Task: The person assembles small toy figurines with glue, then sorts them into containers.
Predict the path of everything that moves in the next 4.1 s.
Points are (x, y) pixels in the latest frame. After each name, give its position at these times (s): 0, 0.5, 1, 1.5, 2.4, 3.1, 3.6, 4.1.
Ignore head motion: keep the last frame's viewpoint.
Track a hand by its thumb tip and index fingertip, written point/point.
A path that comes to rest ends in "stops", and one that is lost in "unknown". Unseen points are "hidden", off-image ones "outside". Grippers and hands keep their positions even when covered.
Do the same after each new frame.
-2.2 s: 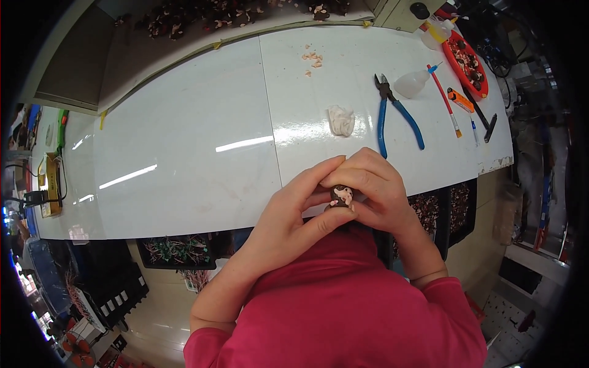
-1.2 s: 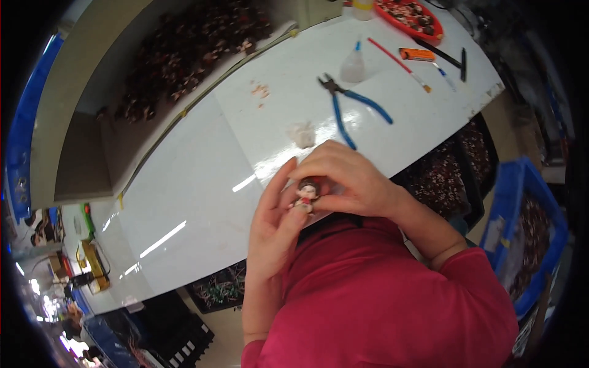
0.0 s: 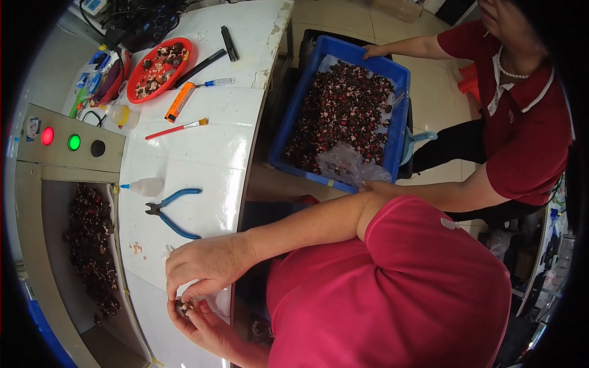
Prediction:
small brown toy figurine: (184, 308) (189, 315) (180, 316) (193, 277) (197, 283) (189, 299) (185, 301) (183, 309)
left hand: (182, 306)/(168, 296) (179, 320)/(164, 295) (183, 301)/(157, 294) (209, 263)/(174, 259) (212, 269)/(179, 266) (194, 297)/(177, 275) (186, 298)/(175, 280) (187, 305)/(172, 291)
right hand: (190, 302)/(175, 298) (206, 317)/(186, 319) (208, 307)/(180, 312) (214, 269)/(177, 264) (211, 277)/(177, 276) (200, 289)/(169, 296) (196, 294)/(171, 298) (191, 306)/(169, 308)

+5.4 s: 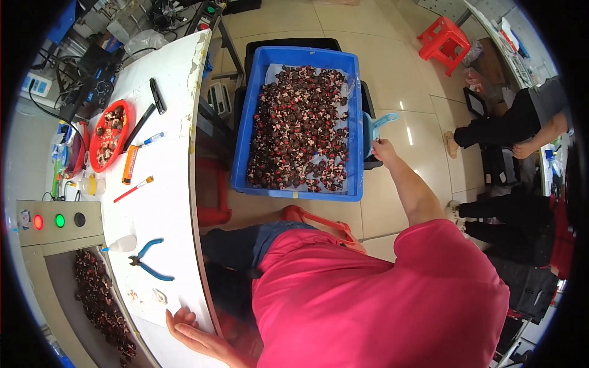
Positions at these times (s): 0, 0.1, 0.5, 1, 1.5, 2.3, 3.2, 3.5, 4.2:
blue plastic crate: (299, 124) (299, 124) (317, 118) (312, 118) (306, 116) (306, 99) (297, 105) stops
light blue dustpan: (372, 132) (372, 132) (372, 132) (372, 132) (372, 132) (372, 132) (389, 108) (371, 40) (310, 56)
left hand: (175, 325)/(166, 313) (185, 321)/(175, 309) (209, 333)/(192, 320) (191, 303)/(180, 293) (192, 269)/(178, 261) (178, 241)/(159, 238) (279, 184)/(261, 178) (270, 232)/(263, 231) (280, 178)/(284, 187)
right hand: (369, 140)/(370, 145) (374, 133)/(374, 139) (371, 142)/(376, 142) (363, 142)/(369, 144) (354, 135)/(362, 137) (353, 127)/(363, 127) (411, 87)/(414, 90) (382, 34)/(385, 40) (311, 53)/(316, 52)

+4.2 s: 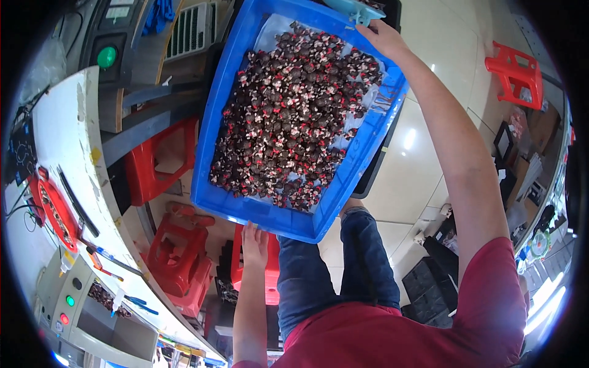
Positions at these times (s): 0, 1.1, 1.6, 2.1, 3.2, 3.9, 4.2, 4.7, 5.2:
blue plastic crate: (296, 118) (363, 195) (369, 210) (361, 217) (361, 214) (361, 210) (364, 209) (389, 207) (386, 263)
light blue dustpan: (354, 7) (343, 41) stops
white paper liner: (357, 124) (325, 216) (329, 226) (317, 231) (319, 228) (319, 224) (318, 224) (366, 253) (392, 313)
left hand: (246, 223)/(251, 220) (293, 186)/(287, 177) (321, 196)/(313, 191) (290, 122)/(274, 112) (307, 154)/(307, 135) (315, 159)/(325, 144) (328, 156)/(322, 149) (345, 155)/(332, 148) (298, 180)/(290, 177)
right hand: (356, 28)/(367, 22) (441, 239)/(444, 236) (411, 257)/(417, 256) (408, 261)/(414, 261) (411, 257)/(415, 257) (412, 255)/(415, 256) (412, 256)/(415, 255) (424, 262)/(426, 258) (459, 305)/(458, 294)

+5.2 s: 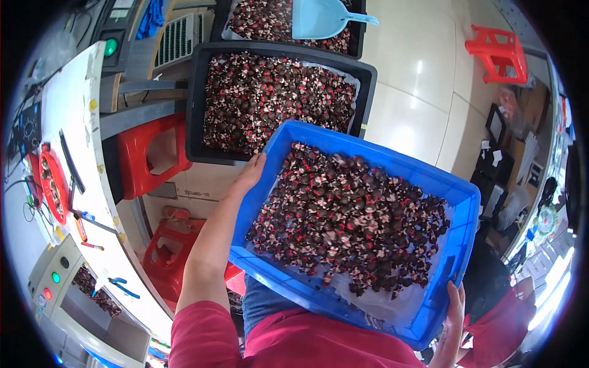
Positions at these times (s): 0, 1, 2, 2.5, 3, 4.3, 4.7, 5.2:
blue plastic crate: (354, 230) (283, 206) (336, 212) (316, 249) (281, 272) (296, 253) (318, 223) (343, 186)
white paper liner: (377, 299) (283, 227) (336, 219) (313, 256) (283, 281) (270, 230) (304, 212) (349, 176)
left hand: (265, 154)/(262, 155) (221, 119)/(231, 126) (271, 141)/(264, 144) (225, 187)/(220, 182) (199, 193)/(200, 185) (203, 179)/(202, 177) (234, 177)/(231, 170) (278, 169)/(274, 151)
right hand: (451, 283)/(449, 272) (434, 299)/(433, 284) (465, 286)/(463, 273) (414, 274)/(414, 260) (425, 335)/(431, 317) (425, 297)/(428, 283) (412, 268)/(417, 260) (406, 227)/(414, 226)

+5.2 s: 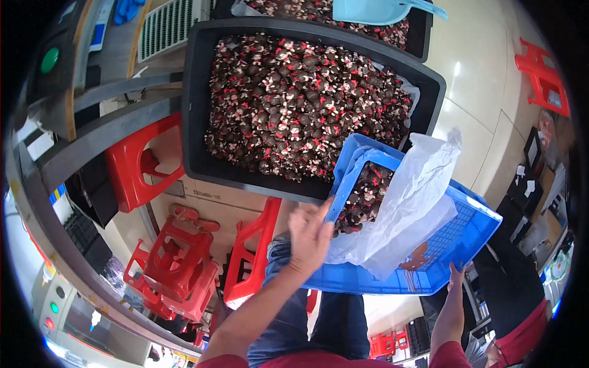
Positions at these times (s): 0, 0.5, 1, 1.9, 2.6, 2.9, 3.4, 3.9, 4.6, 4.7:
blue plastic crate: (398, 225) (400, 238) (399, 242) (392, 239) (390, 247) (388, 244) (363, 240) (268, 189) (397, 214) (399, 227)
white paper liner: (405, 213) (413, 239) (410, 246) (418, 256) (402, 270) (399, 266) (366, 257) (264, 199) (400, 232) (431, 248)
left hand: (330, 225)/(324, 201) (355, 134)/(369, 102) (362, 165)/(381, 144) (234, 165)/(233, 142) (318, 208)/(323, 186) (319, 219)/(329, 200) (203, 247)/(206, 244) (120, 190)/(126, 181) (216, 279)/(185, 258) (278, 310)/(268, 290)
right hand: (451, 263)/(457, 260) (449, 276)/(454, 273) (444, 284)/(448, 281) (449, 284)/(457, 280) (442, 292)/(447, 286) (442, 294)/(446, 290) (464, 283)/(468, 272) (439, 254)/(442, 244) (445, 260)/(454, 249) (441, 272)/(450, 249)

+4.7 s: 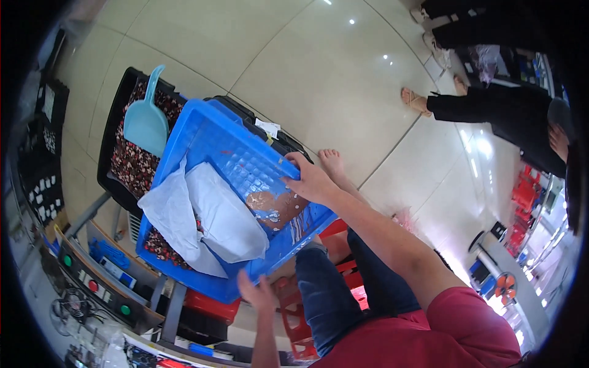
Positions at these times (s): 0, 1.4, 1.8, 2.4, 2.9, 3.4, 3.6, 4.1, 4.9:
blue plastic crate: (235, 201) (211, 228) (219, 223) stops
white paper liner: (204, 216) (199, 244) (207, 234) (204, 238) (216, 231) (221, 230) (215, 237) (204, 240) (209, 232)
left hand: (262, 276)/(242, 270) (203, 271)/(190, 264) (204, 257)/(183, 252) (223, 267)/(198, 258) (241, 277)/(231, 263) (209, 271)/(194, 269) (218, 277)/(204, 275) (213, 270)/(197, 271) (221, 270)/(202, 265)
right hand: (284, 182)/(285, 159) (264, 198)/(266, 178) (223, 219)/(233, 203) (214, 219)/(218, 210) (230, 231)/(232, 217) (229, 230)/(234, 221) (233, 225)/(239, 216) (191, 219)/(204, 202) (197, 209)/(204, 202)

